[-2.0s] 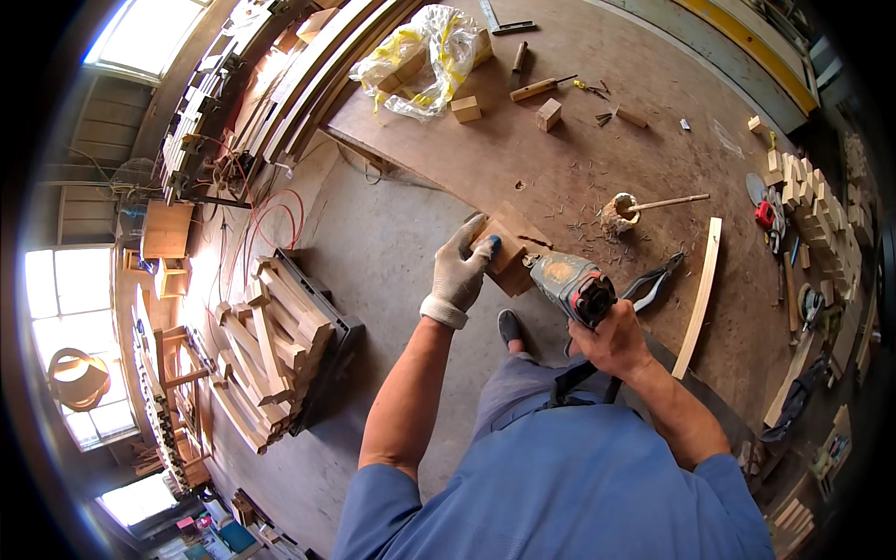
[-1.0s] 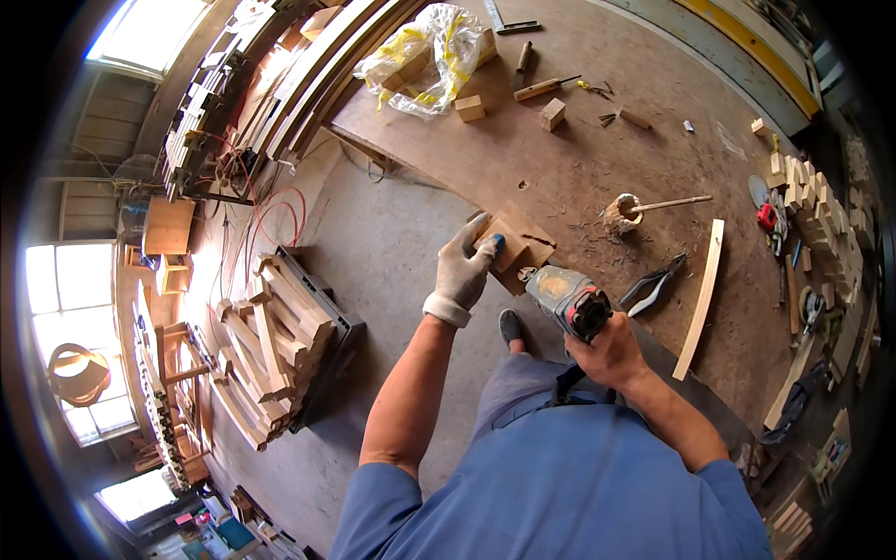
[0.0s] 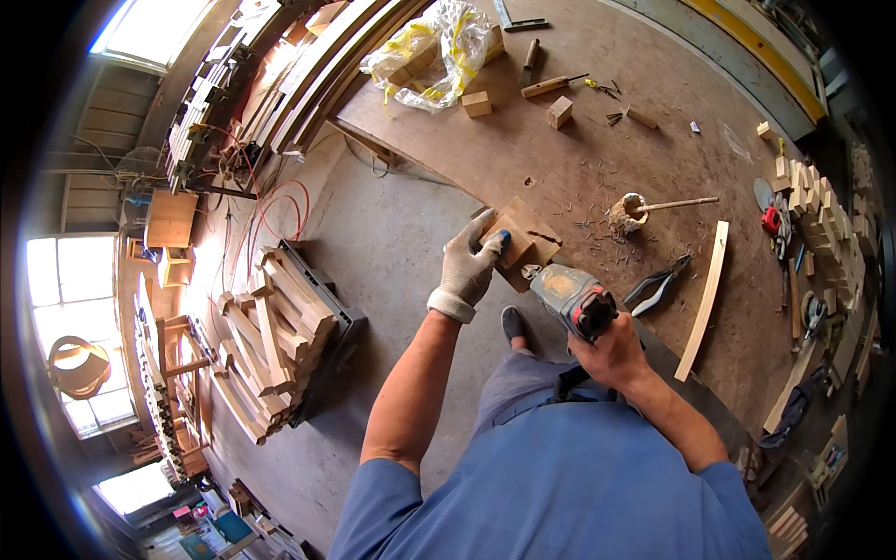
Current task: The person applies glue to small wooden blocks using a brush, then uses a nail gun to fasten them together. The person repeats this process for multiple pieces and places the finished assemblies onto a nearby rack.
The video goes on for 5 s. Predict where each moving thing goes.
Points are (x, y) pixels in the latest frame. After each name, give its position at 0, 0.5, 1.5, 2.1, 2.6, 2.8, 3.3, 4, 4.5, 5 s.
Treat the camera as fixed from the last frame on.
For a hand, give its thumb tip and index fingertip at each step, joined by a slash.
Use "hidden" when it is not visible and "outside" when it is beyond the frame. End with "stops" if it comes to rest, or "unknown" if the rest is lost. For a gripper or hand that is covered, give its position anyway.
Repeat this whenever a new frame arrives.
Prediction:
gray pneumatic nail gun: (573, 300) (737, 321) (744, 352) (744, 352) hidden hidden hidden hidden hidden hidden
curved wooden leg with block ends: (519, 246) (519, 257) (502, 266) (432, 290) (411, 394) (400, 415) (361, 450) (323, 443) (311, 439) (282, 463)
left hand: (500, 235)/(491, 215) (497, 239)/(487, 218) (478, 262)/(465, 242) (398, 305)/(399, 287) (465, 383)/(439, 369) (450, 392)/(426, 385) (368, 454)/(368, 442) (381, 476)/(385, 470) (434, 469)/(440, 464) (320, 507)/(327, 506)
right hand: (573, 337)/(578, 327) (717, 329)/(721, 329) (530, 322)/(562, 242) (456, 314)/(436, 238) (386, 413)/(318, 341) (370, 439)/(303, 383) (348, 483)/(313, 442) (328, 446)/(334, 431) (309, 432)/(314, 424) (282, 467)/(285, 457)

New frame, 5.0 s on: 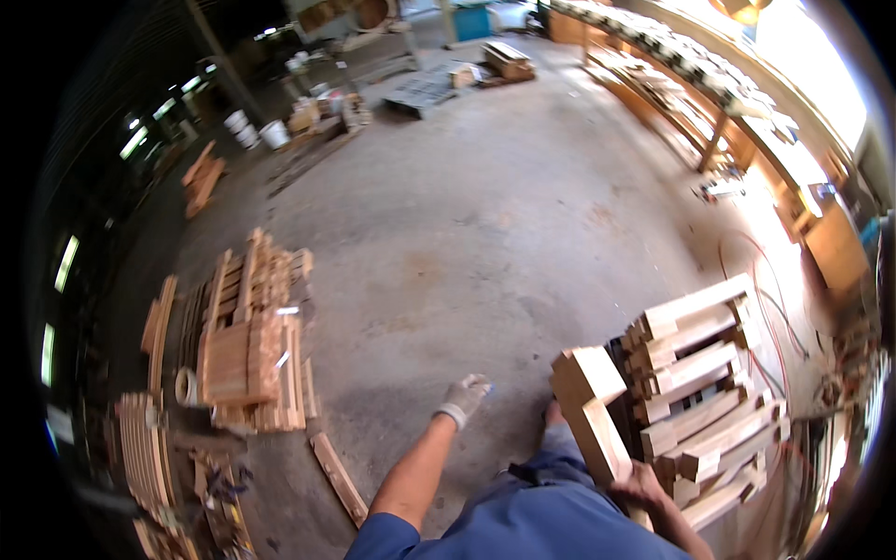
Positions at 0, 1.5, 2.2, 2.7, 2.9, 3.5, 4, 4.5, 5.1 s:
curved wooden leg with block ends: (609, 455) (602, 134) (597, 89) (590, 67) (590, 48) (593, 31) (581, 24) (604, 16) (618, 21)
left hand: (488, 387)/(482, 380) (495, 178)/(490, 184) (524, 119)/(517, 124) (584, 46)/(584, 42) (585, 50)/(587, 43) (576, 40)/(572, 39) (575, 28)/(568, 27) (593, 17)/(591, 13) (610, 20)/(612, 19)
right hand: (607, 486)/(612, 469) (604, 136)/(610, 151) (597, 89)/(607, 99) (591, 68)/(598, 74) (587, 51)/(592, 54) (577, 28)/(577, 27) (597, 31)/(600, 33) (610, 34)/(613, 35) (613, 33)/(617, 33)

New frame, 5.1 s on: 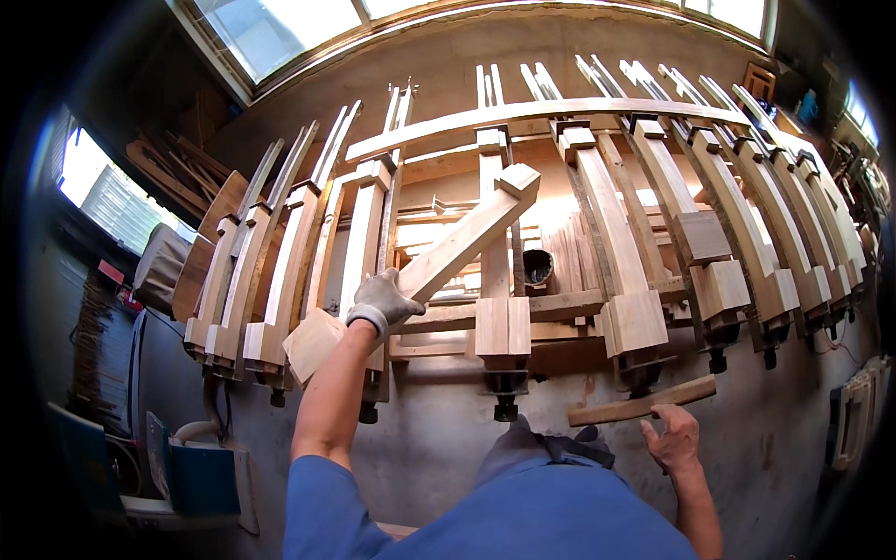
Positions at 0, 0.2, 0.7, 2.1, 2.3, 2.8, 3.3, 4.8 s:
curved wooden leg with block ends: (427, 273) (431, 270) (451, 255) stops
wooden clamp crank handle: (641, 403) (641, 403) (644, 406) (650, 399) (638, 409) (603, 420) (654, 397) (634, 408)
left hand: (421, 312)/(397, 286) (423, 308)/(400, 278) (476, 297)/(461, 252) (657, 351)/(658, 308) (660, 350)/(661, 309) (656, 348)/(652, 308) (644, 341)/(646, 301) (663, 347)/(660, 305)
right hand: (645, 426)/(655, 411) (671, 415)/(684, 397) (695, 380)/(709, 376) (657, 381)/(655, 397) (540, 428)/(548, 424) (651, 405)/(628, 408) (647, 380)/(664, 382) (584, 423)/(588, 406)

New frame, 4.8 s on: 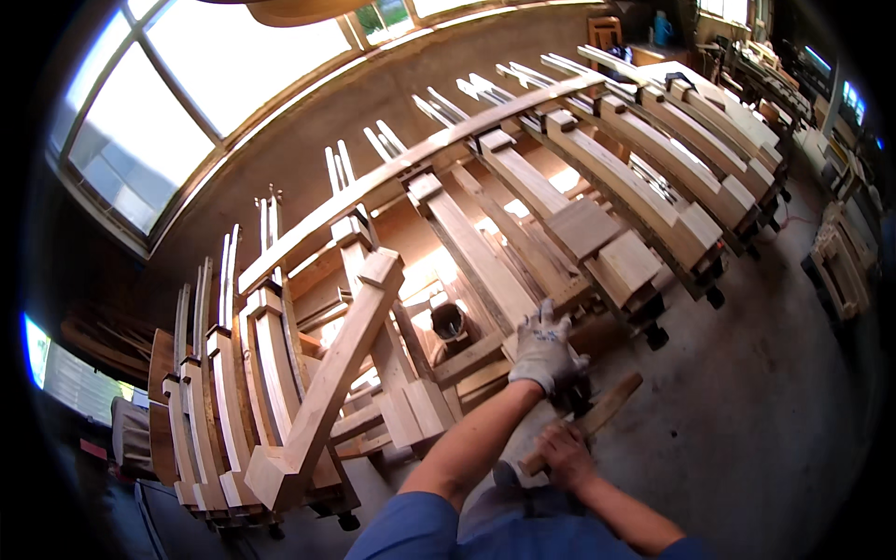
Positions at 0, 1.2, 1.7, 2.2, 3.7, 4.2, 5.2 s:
curved wooden leg with block ends: (477, 262) (477, 262) (477, 262) (492, 276) (651, 252) (668, 259) (667, 188)
left hand: (585, 358)/(566, 318) (581, 359)/(562, 319) (565, 372)/(532, 314) (503, 356)/(522, 354) (653, 267)/(649, 271) (676, 260)/(677, 281) (485, 396)/(484, 383)
right hand: (545, 456)/(541, 440) (632, 399)/(604, 391) (623, 404)/(629, 403) (530, 394)/(559, 326) (642, 415)/(703, 362) (687, 388)/(734, 334) (732, 268)/(737, 220)

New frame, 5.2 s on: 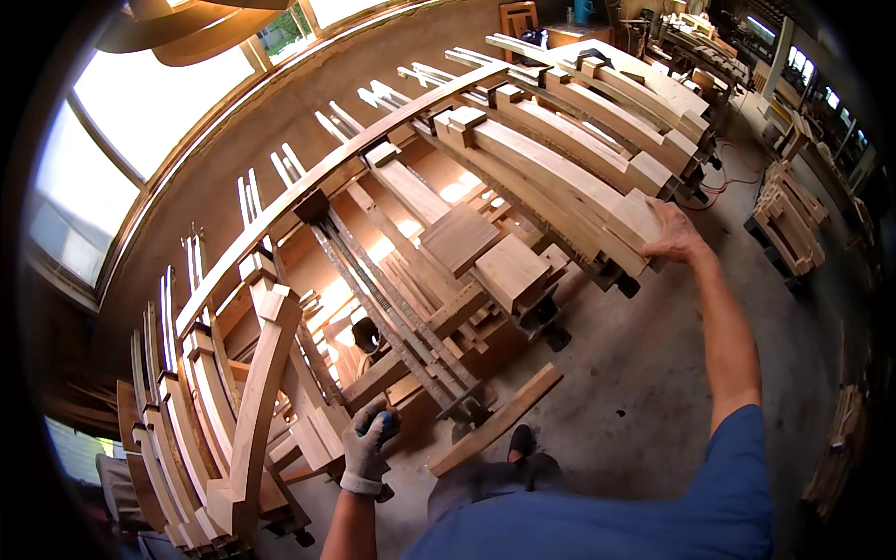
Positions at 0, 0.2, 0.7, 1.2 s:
left hand: (382, 416)/(383, 402) (364, 424)/(364, 410) (275, 424)/(261, 407) (392, 422)/(381, 400)
right hand: (643, 254)/(648, 200) (645, 253)/(656, 199) (616, 303)/(628, 279) (655, 288)/(677, 267)

